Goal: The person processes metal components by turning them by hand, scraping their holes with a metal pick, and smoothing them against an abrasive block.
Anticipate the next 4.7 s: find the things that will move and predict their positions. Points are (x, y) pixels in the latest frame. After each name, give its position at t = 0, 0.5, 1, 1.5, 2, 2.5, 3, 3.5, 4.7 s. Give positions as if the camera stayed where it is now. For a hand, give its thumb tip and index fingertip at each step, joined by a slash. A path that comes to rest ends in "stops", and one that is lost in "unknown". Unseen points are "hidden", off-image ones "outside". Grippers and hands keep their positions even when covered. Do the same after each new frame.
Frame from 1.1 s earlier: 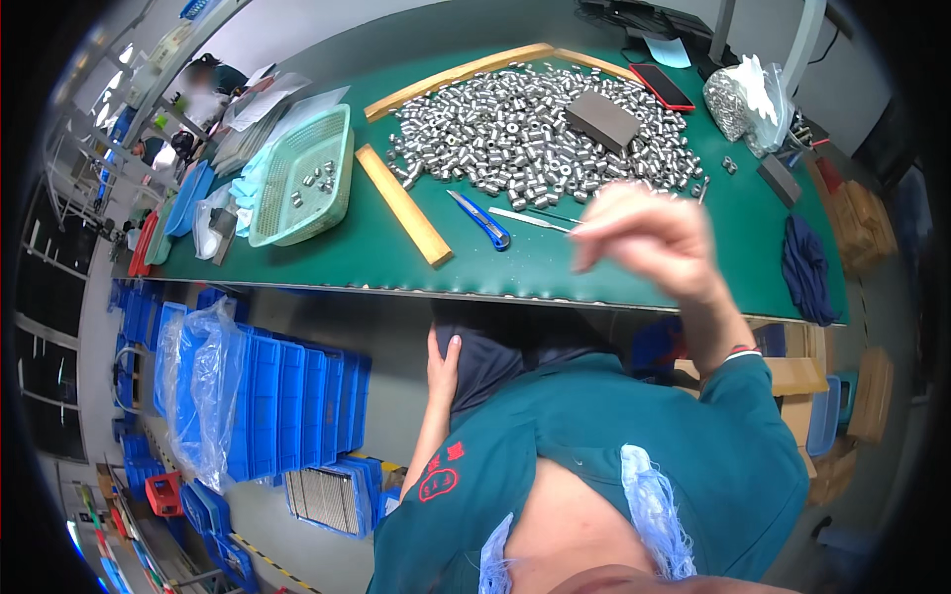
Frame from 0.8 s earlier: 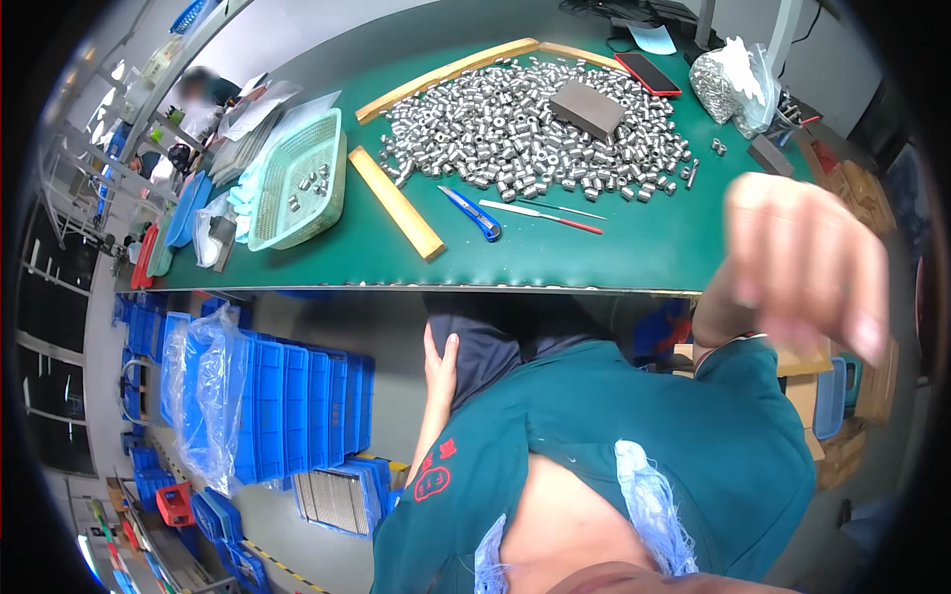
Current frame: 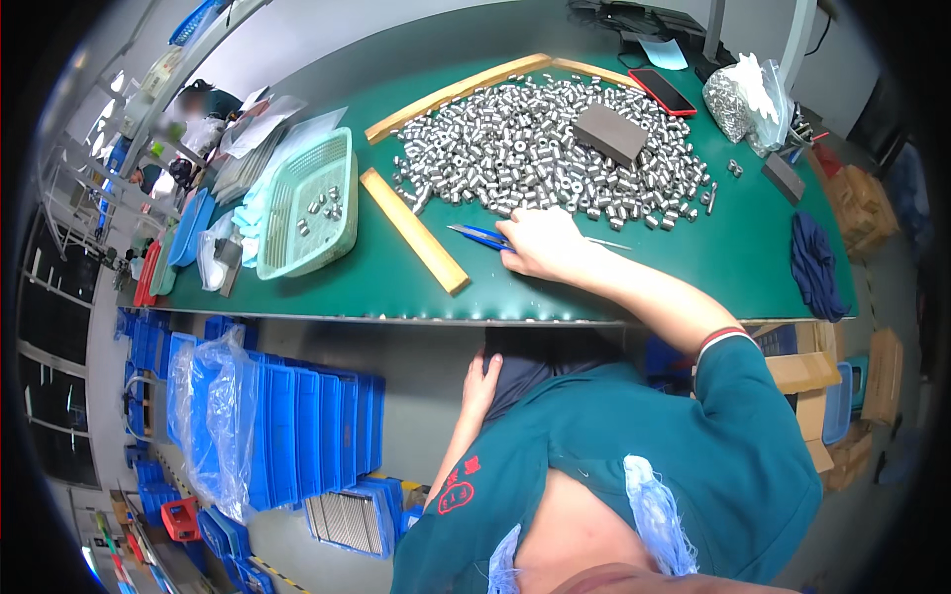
blue utility knife: (484, 238) (592, 74) (585, 98) (594, 99) stops
left hand: (498, 357)/(480, 344) (488, 360)/(466, 360) (523, 343)/(505, 321) (519, 330)/(504, 312) (528, 333)/(515, 316) (519, 336)/(508, 322) (512, 343)/(501, 330) (509, 335)/(501, 324) unknown
right hand: (507, 254)/(515, 236) (612, 96)/(612, 81) (607, 108)/(609, 94) (847, 196)/(802, 235) (839, 232)/(789, 273) (848, 259)/(806, 291) (851, 275)/(805, 301) (795, 270)/(747, 292) (768, 393)/(675, 441)

